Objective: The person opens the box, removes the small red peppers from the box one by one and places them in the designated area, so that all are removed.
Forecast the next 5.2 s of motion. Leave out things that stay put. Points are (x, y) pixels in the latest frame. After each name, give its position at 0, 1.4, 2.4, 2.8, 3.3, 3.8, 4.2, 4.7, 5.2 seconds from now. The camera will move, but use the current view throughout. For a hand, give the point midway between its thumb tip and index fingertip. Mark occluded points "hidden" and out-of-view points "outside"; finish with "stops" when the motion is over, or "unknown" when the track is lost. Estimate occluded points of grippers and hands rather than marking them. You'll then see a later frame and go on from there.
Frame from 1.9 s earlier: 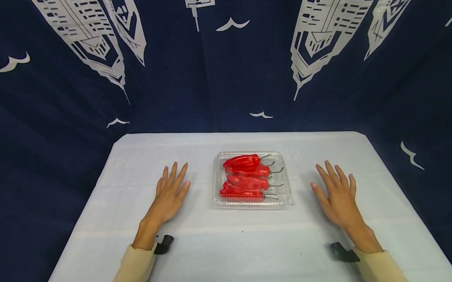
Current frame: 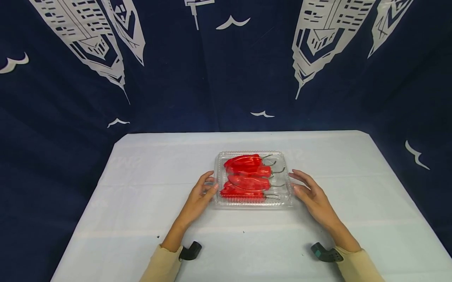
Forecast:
right hand: (299, 179) (294, 181) (294, 182) (293, 182) (294, 182) (294, 185) (294, 187) (294, 191) (294, 196)

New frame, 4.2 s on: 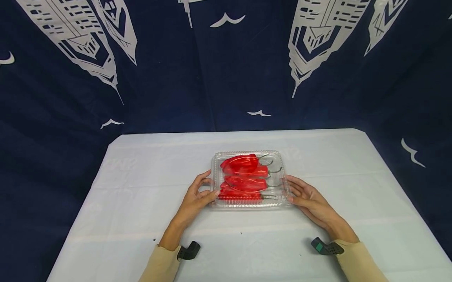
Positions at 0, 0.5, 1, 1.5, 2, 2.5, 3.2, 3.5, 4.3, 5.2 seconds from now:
right hand: (291, 187) (291, 191) (291, 196) (290, 197) (290, 197) (290, 197) (291, 203) (293, 204) (294, 199) (295, 192)

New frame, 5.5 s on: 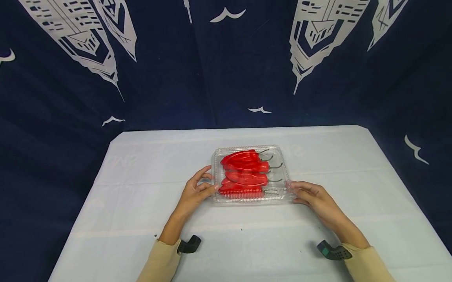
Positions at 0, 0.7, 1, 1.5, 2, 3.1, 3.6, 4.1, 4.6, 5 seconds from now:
left hand: (220, 176) (219, 175) (219, 175) (218, 173) (219, 175) (219, 184) (224, 186) (225, 189) (225, 193) (226, 193)
right hand: (295, 189) (291, 180) stops

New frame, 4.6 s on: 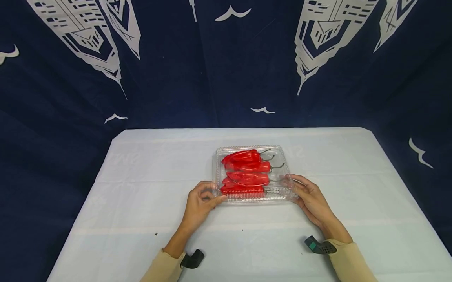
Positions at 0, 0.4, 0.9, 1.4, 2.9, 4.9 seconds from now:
left hand: (227, 192) (228, 193) (227, 194) (227, 197) (215, 171) (253, 187)

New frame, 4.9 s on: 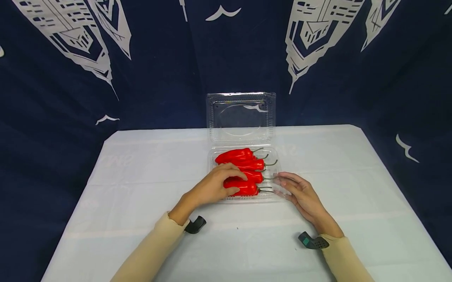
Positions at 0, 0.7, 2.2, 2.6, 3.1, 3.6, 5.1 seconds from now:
small red pepper: (237, 186) (239, 187) (239, 188) (234, 185) (224, 179) (207, 166) (186, 161)
left hand: (247, 186) (253, 189) (255, 192) (251, 188) (241, 181) (222, 165) (192, 146)

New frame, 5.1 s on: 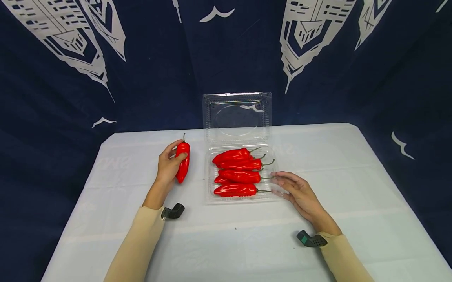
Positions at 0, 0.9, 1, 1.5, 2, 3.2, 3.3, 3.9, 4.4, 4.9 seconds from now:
small red pepper: (183, 162) (190, 162) (190, 161) (193, 160) stops
left hand: (189, 147) (194, 148) (195, 148) (197, 147) (198, 147) (195, 146) (194, 146) (190, 143) (205, 140) (226, 152)

